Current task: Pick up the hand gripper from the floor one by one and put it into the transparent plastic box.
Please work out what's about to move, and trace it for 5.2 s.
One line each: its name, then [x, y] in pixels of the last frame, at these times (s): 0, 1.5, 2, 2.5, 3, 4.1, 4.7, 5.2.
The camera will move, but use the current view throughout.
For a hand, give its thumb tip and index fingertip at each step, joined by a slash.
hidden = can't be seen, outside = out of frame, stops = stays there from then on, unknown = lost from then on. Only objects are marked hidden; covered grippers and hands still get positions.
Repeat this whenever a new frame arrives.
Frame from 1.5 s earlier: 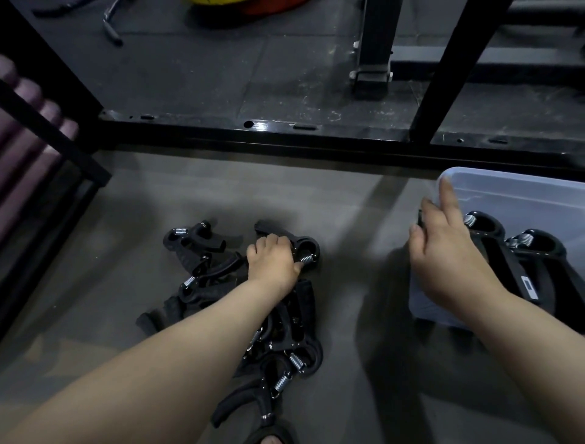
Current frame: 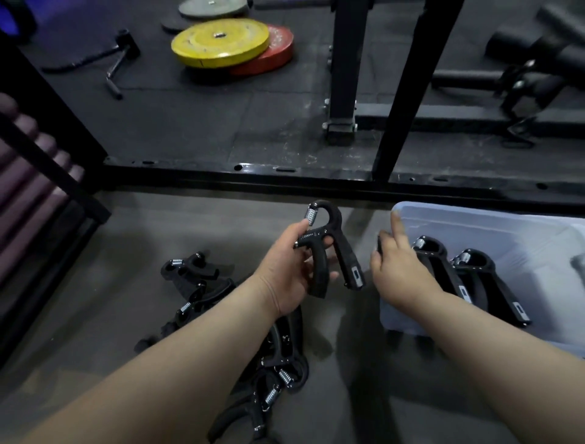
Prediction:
black hand gripper: [329, 244] [494, 230] [504, 277] [491, 285] [490, 283] [474, 271] stops
left hand: [309, 221]/[330, 236] [408, 263]/[404, 251] [425, 280]/[407, 240] [422, 281]/[405, 240] [416, 276]/[405, 239] [227, 328]/[221, 318] [263, 352]/[256, 315] [257, 352]/[255, 318]
right hand: [376, 248]/[375, 234] [513, 256]/[511, 257] [528, 292]/[529, 306] [513, 299]/[527, 300] [508, 290]/[525, 291] [372, 255]/[382, 230] [371, 259]/[377, 226] [355, 273]/[357, 238]

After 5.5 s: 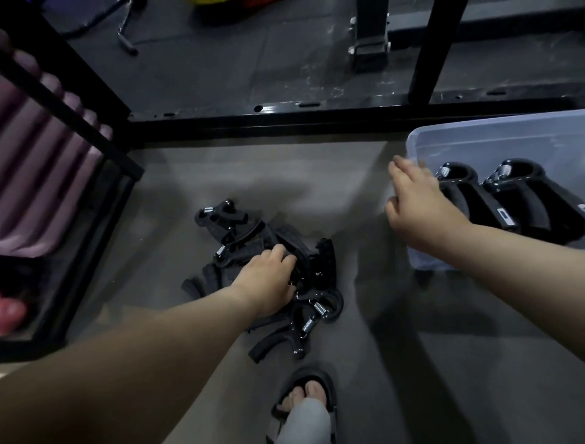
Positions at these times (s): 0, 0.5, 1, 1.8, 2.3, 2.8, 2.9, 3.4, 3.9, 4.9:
black hand gripper: [239, 245] [239, 245] [242, 245] [245, 243] [241, 225] [342, 205] [353, 196] [455, 103] [522, 160] [467, 185]
left hand: [296, 284]/[292, 260] [294, 286]/[290, 249] [260, 252]/[243, 221] [264, 263]/[244, 232] [230, 181]/[240, 210] [331, 160]/[331, 174] [344, 147]/[341, 162] [467, 102]/[447, 89] [480, 172]/[515, 137] [435, 193]/[427, 157]
right hand: [391, 200]/[393, 163] [390, 200]/[393, 162] [389, 199]/[393, 162] [395, 200]/[394, 162] [397, 202]/[394, 163] [394, 194]/[394, 164] [397, 200]/[394, 167] [458, 102]/[437, 152] [519, 148]/[511, 159] [497, 181]/[497, 194]

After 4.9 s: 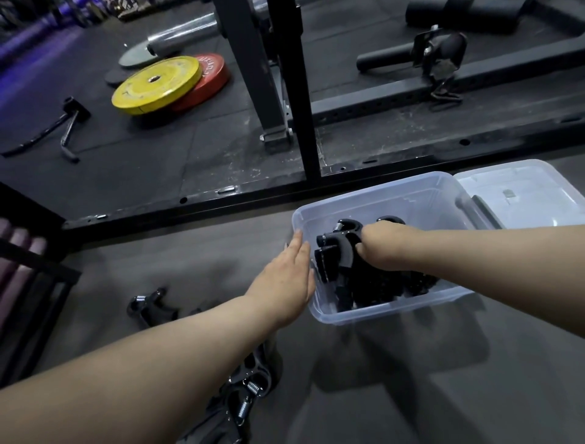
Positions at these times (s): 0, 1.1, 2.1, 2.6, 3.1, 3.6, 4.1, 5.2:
black hand gripper: [346, 249] [348, 250] [345, 251] [348, 252] [357, 255] stops
black hand gripper: [152, 308] [152, 308] [152, 308] [152, 308] [152, 308] [151, 304] [157, 307] [170, 317]
left hand: [313, 265]/[305, 234] [314, 267]/[305, 236] [313, 267]/[306, 235] [311, 268]/[300, 236] [273, 290]/[276, 253] [167, 316]/[167, 296] [164, 316]/[152, 300] [174, 314]/[162, 312]
right hand: [364, 243]/[370, 252] [365, 258]/[377, 260] [361, 259]/[369, 251] [348, 225]/[353, 223] [284, 266]/[290, 236] [287, 271]/[282, 233] stops

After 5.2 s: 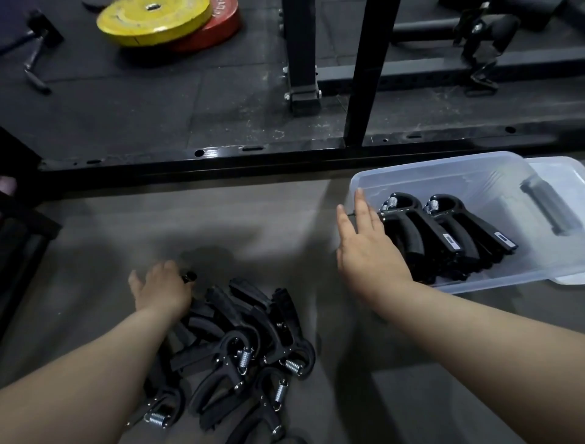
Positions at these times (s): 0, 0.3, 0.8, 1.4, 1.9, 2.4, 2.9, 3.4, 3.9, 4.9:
black hand gripper: [179, 284] [172, 279] [262, 221] [360, 222] [459, 206] [550, 159] [508, 193] [464, 180] [450, 178] [511, 218]
left hand: [191, 280]/[175, 277] [179, 269]/[163, 269] [244, 177]/[233, 206] [332, 144]/[317, 173] [407, 143]/[404, 180] [475, 195]/[473, 201] [447, 209]/[437, 201] [390, 230]/[382, 207] [390, 241]/[376, 203] [393, 244]/[375, 208]
right hand: [345, 240]/[342, 200] [345, 239]/[342, 200] [353, 242]/[343, 201] [375, 257]/[354, 234] [436, 259]/[401, 194] [490, 152]/[466, 173] [499, 186]/[494, 196] [470, 195]/[461, 200] [422, 172]/[431, 161] [498, 220]/[506, 214]

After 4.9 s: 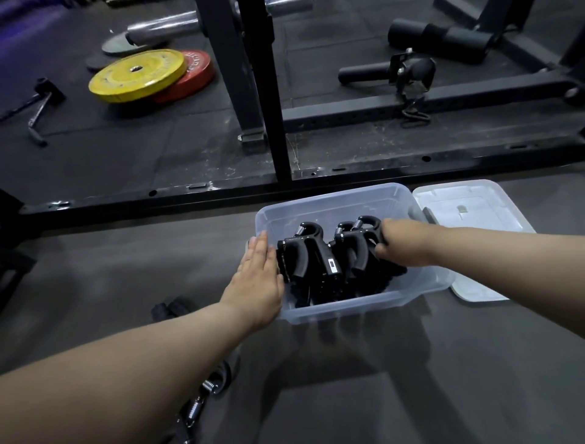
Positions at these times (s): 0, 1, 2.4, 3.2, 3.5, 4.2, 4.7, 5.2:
black hand gripper: [367, 244] [353, 243] stops
black hand gripper: [208, 361] [208, 361] [208, 361] [208, 359] [206, 302] [247, 234] [323, 197] [400, 226]
left hand: [281, 269]/[270, 238] [281, 270]/[269, 238] [203, 355]/[200, 350] [196, 336]/[212, 323] [194, 306]/[172, 304] [243, 235]/[251, 268] [302, 235]/[307, 247] [298, 275]/[297, 248]
right hand: [377, 244]/[387, 239] [351, 238]/[364, 224] [245, 289]/[238, 254] [247, 291]/[249, 264] [254, 298]/[246, 268] [246, 222]/[234, 243] [313, 183]/[309, 202] [389, 223]/[393, 231]

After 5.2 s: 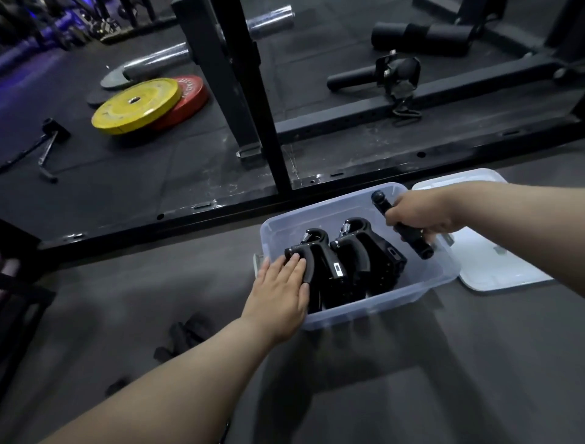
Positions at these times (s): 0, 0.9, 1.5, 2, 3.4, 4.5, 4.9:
black hand gripper: [400, 224] [390, 249] hidden hidden hidden hidden hidden
black hand gripper: [157, 416] [157, 416] [157, 416] [169, 404] [199, 295] [405, 220] [389, 238]
left hand: [306, 282]/[302, 256] [306, 283]/[302, 257] [282, 306]/[269, 276] [183, 373]/[183, 363] [197, 264]/[201, 266] [310, 269]/[309, 253] [309, 270]/[308, 256]
right hand: [389, 222]/[394, 230] [370, 231]/[372, 256] [306, 242]/[315, 217] [245, 279]/[245, 244] [221, 255]/[229, 262] [408, 216]/[411, 227] [385, 236]/[385, 239]

